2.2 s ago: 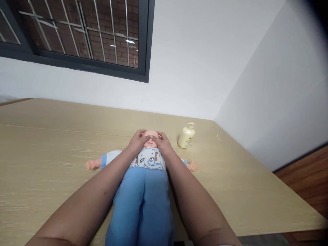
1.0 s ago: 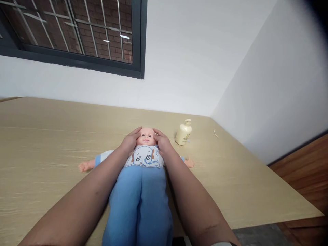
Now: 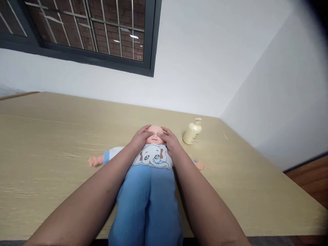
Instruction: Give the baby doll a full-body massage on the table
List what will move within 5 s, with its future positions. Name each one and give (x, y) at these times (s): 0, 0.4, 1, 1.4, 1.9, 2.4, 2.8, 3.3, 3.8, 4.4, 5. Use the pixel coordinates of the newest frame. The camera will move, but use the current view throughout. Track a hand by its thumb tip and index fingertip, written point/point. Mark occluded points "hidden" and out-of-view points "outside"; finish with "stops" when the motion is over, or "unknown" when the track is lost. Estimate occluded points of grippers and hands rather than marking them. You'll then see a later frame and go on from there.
left hand: (153, 133)/(152, 126) (155, 131)/(153, 126) (154, 133)/(152, 126) (153, 130)/(153, 126) (156, 133)/(152, 126) (151, 131)/(152, 126) (156, 132)/(153, 127) (151, 131)/(152, 126) (156, 137)/(154, 126) (153, 141)/(150, 129) (150, 137)/(149, 128)
right hand: (158, 134)/(161, 128) (158, 131)/(161, 128) (157, 134)/(160, 129) (159, 132)/(160, 129) (156, 133)/(160, 128) (160, 134)/(161, 128) (157, 132)/(160, 128) (160, 134)/(161, 128) (155, 141)/(161, 127) (155, 145)/(162, 126) (161, 140)/(160, 129)

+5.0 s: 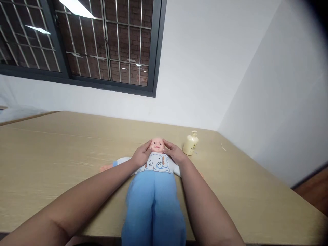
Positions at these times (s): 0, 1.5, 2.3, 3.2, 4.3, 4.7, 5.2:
left hand: (153, 147)/(152, 140) (157, 151)/(152, 138) (157, 153)/(154, 139) (157, 154)/(155, 140) (156, 152)/(154, 139) stops
right hand: (162, 149)/(162, 140) (156, 153)/(163, 138) (156, 154)/(162, 138) (155, 154)/(161, 138) (158, 152)/(158, 140) (158, 149)/(162, 139) (159, 153)/(159, 141)

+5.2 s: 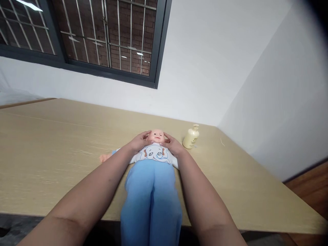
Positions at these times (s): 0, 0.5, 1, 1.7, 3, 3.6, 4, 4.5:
baby doll in blue and white outfit: (154, 170) (157, 177) stops
left hand: (155, 141)/(155, 132) (152, 132)/(149, 129) (184, 115)/(186, 120) (177, 116)/(181, 120) (133, 123)/(149, 125) (141, 125)/(159, 130) (135, 124)/(154, 126) (129, 122)/(149, 124)
right hand: (160, 144)/(160, 133) (183, 130)/(180, 131) (192, 131)/(195, 122) (192, 131)/(194, 122) (142, 162)/(145, 143) (143, 159)/(150, 137) (139, 172)/(140, 144) (142, 166)/(143, 145)

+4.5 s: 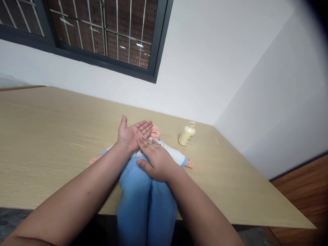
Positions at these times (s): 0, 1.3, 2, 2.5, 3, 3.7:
baby doll in blue and white outfit: (147, 178) (147, 178) (147, 178) (151, 167) (147, 164) (146, 161)
left hand: (124, 115)/(146, 119) (125, 115)/(147, 119) (130, 116)/(151, 120) (150, 133)/(153, 135) (143, 142)/(147, 140) (142, 142)/(144, 133)
right hand: (136, 162)/(137, 140) (135, 161)/(143, 136) (137, 158)/(144, 136) (157, 143)/(152, 139) (138, 188)/(131, 162) (159, 143)/(155, 140)

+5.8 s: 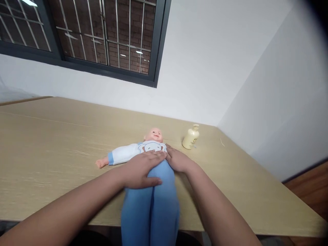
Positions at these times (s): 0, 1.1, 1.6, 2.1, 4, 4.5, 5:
baby doll in blue and white outfit: (153, 169) (157, 170) (154, 166) (149, 167) (147, 166) (150, 161) (151, 161)
left hand: (162, 183)/(170, 155) (149, 152)/(150, 142) (154, 155)/(154, 141) (148, 152)/(149, 142) (120, 155)/(119, 148) (113, 148)/(113, 148) unknown
right hand: (162, 151)/(161, 146) (146, 162)/(151, 145) (163, 148)/(166, 145) (161, 149)/(159, 146) (189, 163)/(190, 164) (187, 159)/(188, 156) (187, 156)/(189, 156)

